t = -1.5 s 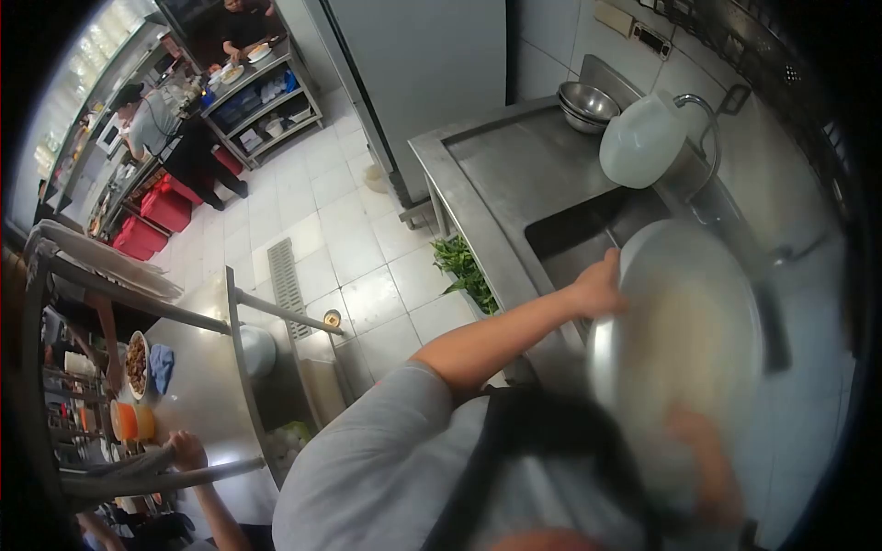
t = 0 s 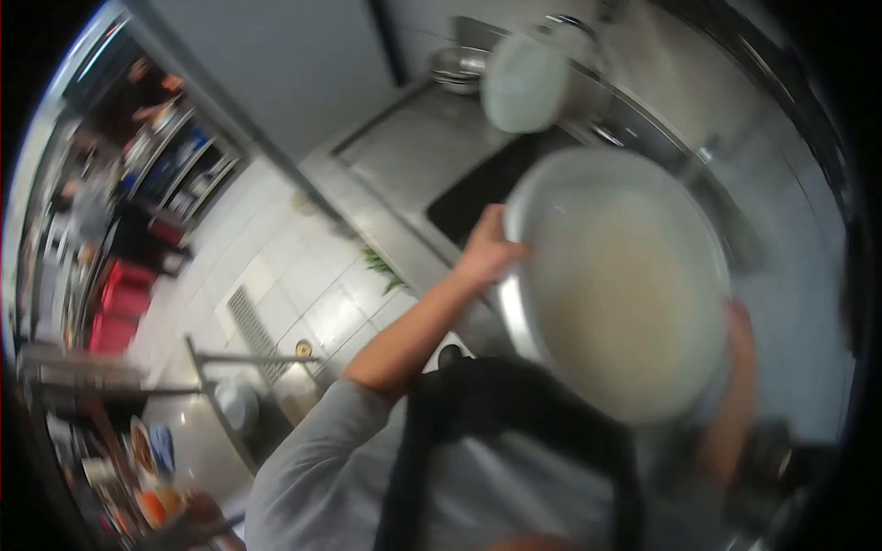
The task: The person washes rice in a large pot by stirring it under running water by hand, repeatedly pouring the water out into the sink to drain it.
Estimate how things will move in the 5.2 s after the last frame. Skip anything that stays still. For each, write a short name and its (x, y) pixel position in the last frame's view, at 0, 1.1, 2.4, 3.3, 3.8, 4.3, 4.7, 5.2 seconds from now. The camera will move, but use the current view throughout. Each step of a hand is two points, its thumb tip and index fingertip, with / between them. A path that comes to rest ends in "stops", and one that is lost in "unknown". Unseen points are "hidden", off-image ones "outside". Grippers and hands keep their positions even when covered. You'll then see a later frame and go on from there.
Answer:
large metal rice pot: (616, 285) (463, 258) (400, 242) (399, 239) (401, 238) (403, 237) (406, 235) (410, 234)
left hand: (528, 251)/(518, 215) (289, 215)/(284, 186) (221, 198)/(224, 171) (227, 181)/(230, 153) (235, 173)/(235, 145) (238, 166)/(237, 137) (242, 159)/(241, 130) (248, 151)/(243, 126)
right hand: (726, 299)/(731, 295) (612, 215)/(598, 226) (557, 192)/(541, 212) (552, 209)/(543, 225) (552, 206)/(538, 220) (554, 208)/(538, 221) stops

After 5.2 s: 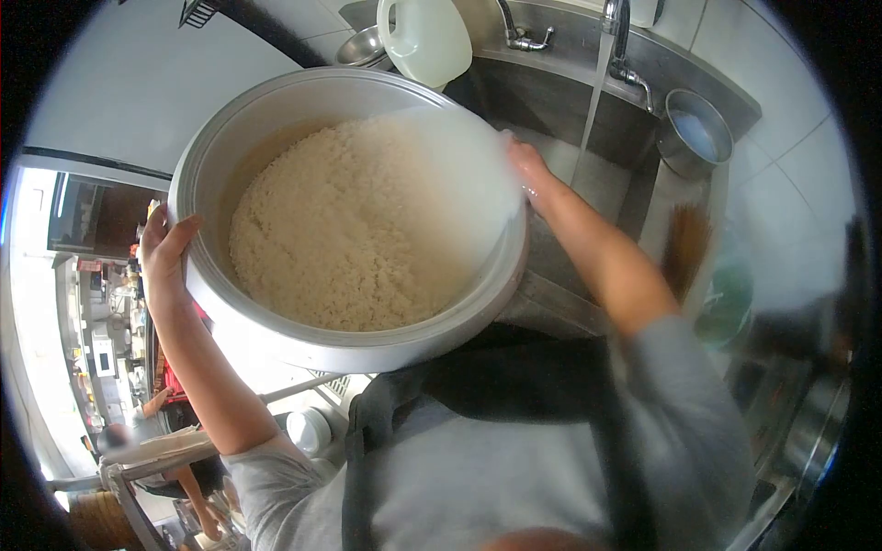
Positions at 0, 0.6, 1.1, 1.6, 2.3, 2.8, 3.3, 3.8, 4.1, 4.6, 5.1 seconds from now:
large metal rice pot: (349, 218) (348, 215) (347, 214) (347, 215) (349, 212) (350, 213) (350, 212) (351, 212) (353, 212) (355, 210) (477, 210)
left hand: (191, 218)/(186, 201) (186, 207)/(184, 192) (187, 201)/(183, 186) (187, 198)/(184, 184) (188, 194)/(184, 177) (190, 190)/(186, 174) (192, 189)/(186, 171) (195, 192)/(189, 174) (197, 193)/(186, 172) (193, 196)/(182, 171) (301, 183)/(293, 169)
right hand: (499, 140)/(488, 156) (504, 134)/(493, 156) (502, 139)/(495, 160) (505, 145)/(494, 165) (502, 145)/(492, 164) (503, 144)/(490, 164) (504, 145)/(491, 164) (508, 149)/(493, 166) (510, 151)/(497, 170) (514, 150)/(501, 166) (681, 143)/(645, 162)

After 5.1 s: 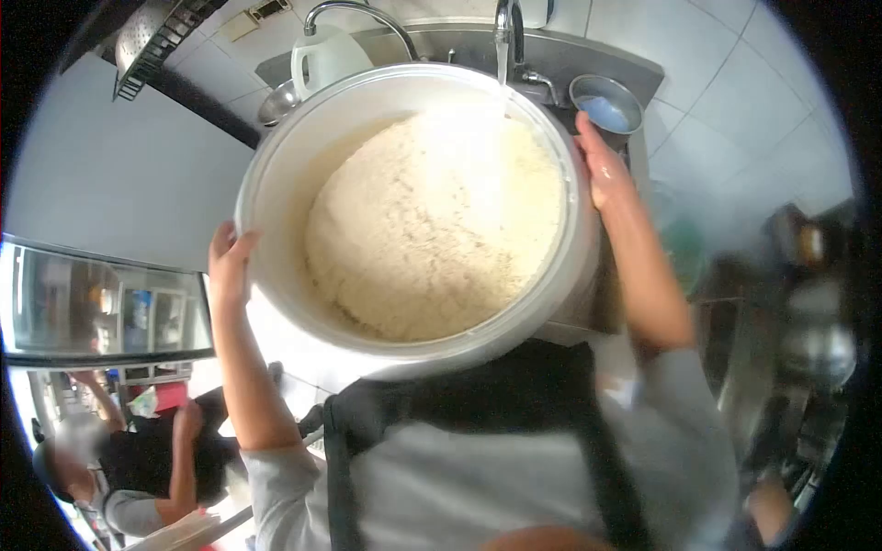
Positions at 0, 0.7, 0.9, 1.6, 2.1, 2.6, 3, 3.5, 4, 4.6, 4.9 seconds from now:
large metal rice pot: (418, 220) (484, 206) (476, 203) (478, 203) (479, 203) (466, 205) (465, 204) (460, 202) (457, 203) (452, 197) (454, 195)
left hand: (256, 229)/(246, 221) (366, 206)/(355, 189) (372, 210)/(354, 190) (374, 215)/(357, 194) (372, 211)/(355, 191) (371, 211)/(353, 191) (375, 214)/(354, 193) stops
right hand: (583, 113)/(557, 141) (639, 149)/(637, 167) (581, 119)/(599, 106) (570, 70)/(562, 76) (591, 180)/(590, 182) (550, 188)/(579, 193) (489, 121)/(493, 131) (557, 172)/(588, 160) (479, 127)/(481, 144) (441, 188)/(439, 169) (528, 248)/(494, 234)

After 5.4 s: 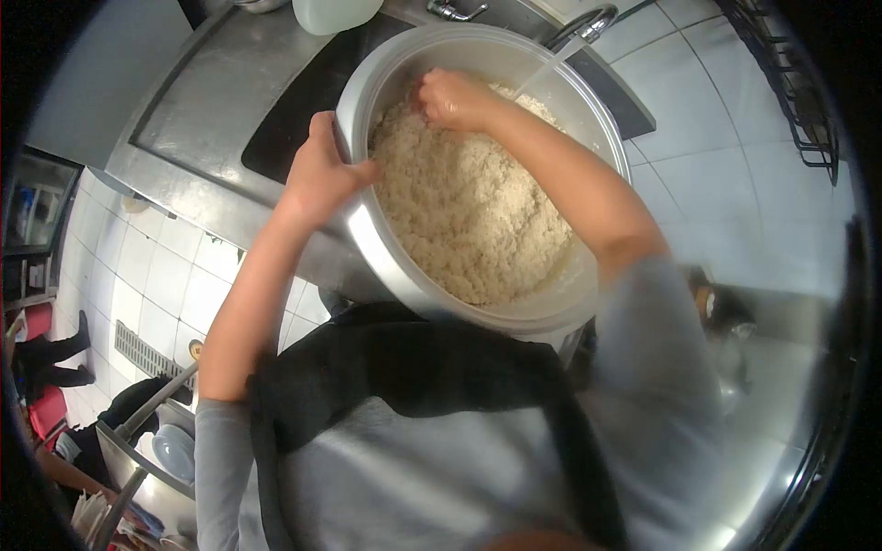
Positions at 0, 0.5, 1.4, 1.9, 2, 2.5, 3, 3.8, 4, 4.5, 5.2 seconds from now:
right hand: (433, 107)/(432, 106) (543, 243)/(556, 214) (388, 165)/(387, 142) (531, 164)/(530, 138) (512, 147)/(514, 120) (502, 218)/(484, 181) (519, 40)/(522, 57) (552, 150)/(559, 145) (535, 244)/(548, 229) (507, 79)/(496, 83) (424, 262)/(407, 246)

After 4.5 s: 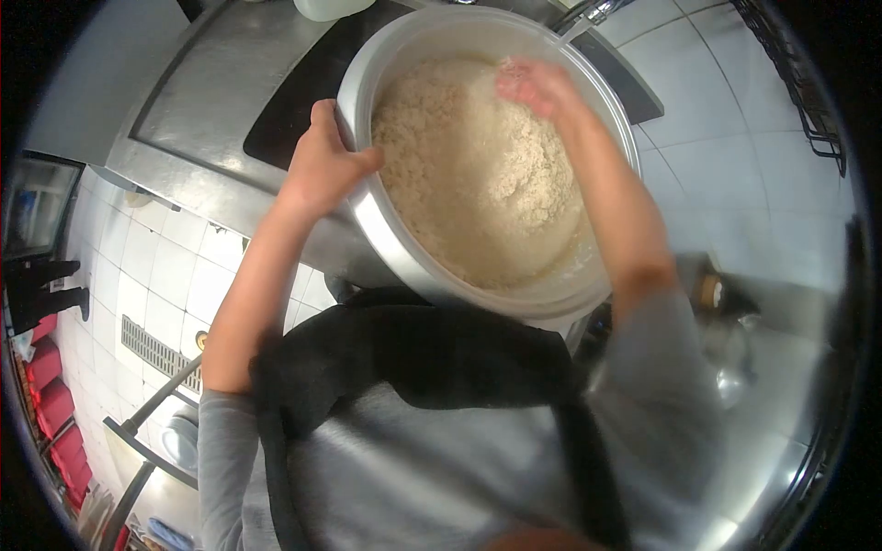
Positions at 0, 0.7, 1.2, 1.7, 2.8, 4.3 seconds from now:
large metal rice pot: (487, 163) (492, 169) (494, 168) (492, 166) (482, 173) (510, 179)
right hand: (512, 60)/(501, 65) (430, 245)/(412, 229) (517, 138)/(536, 111) (500, 200)/(510, 149) (565, 224)/(568, 221) (692, 255)/(688, 254)

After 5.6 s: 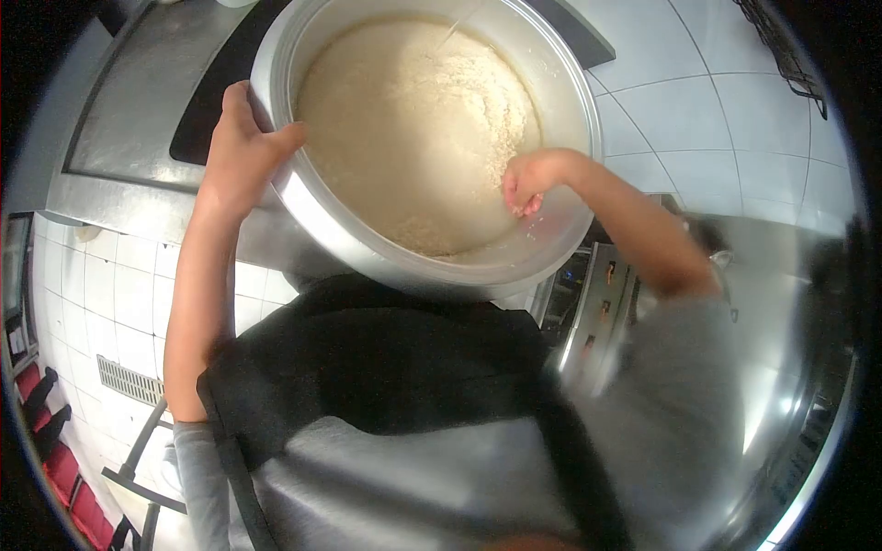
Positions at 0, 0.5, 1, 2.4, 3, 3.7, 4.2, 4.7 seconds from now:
large metal rice pot: (426, 134) (430, 133) (418, 125) (431, 118) (429, 121) (434, 113) (432, 116) (436, 106)
left hand: (299, 125)/(261, 92) (304, 122)/(266, 90) (272, 72)/(279, 104) (305, 123)/(266, 102) (305, 124)/(267, 98) (302, 125)/(269, 103) (301, 126)/(268, 103) (301, 123)/(254, 108)
right hand: (519, 201)/(516, 204) (536, 218)/(532, 205) (332, 66)/(295, 117) (420, 113)/(436, 70) (434, 233)/(398, 188) (389, 67)/(402, 43) (437, 217)/(432, 177) outside

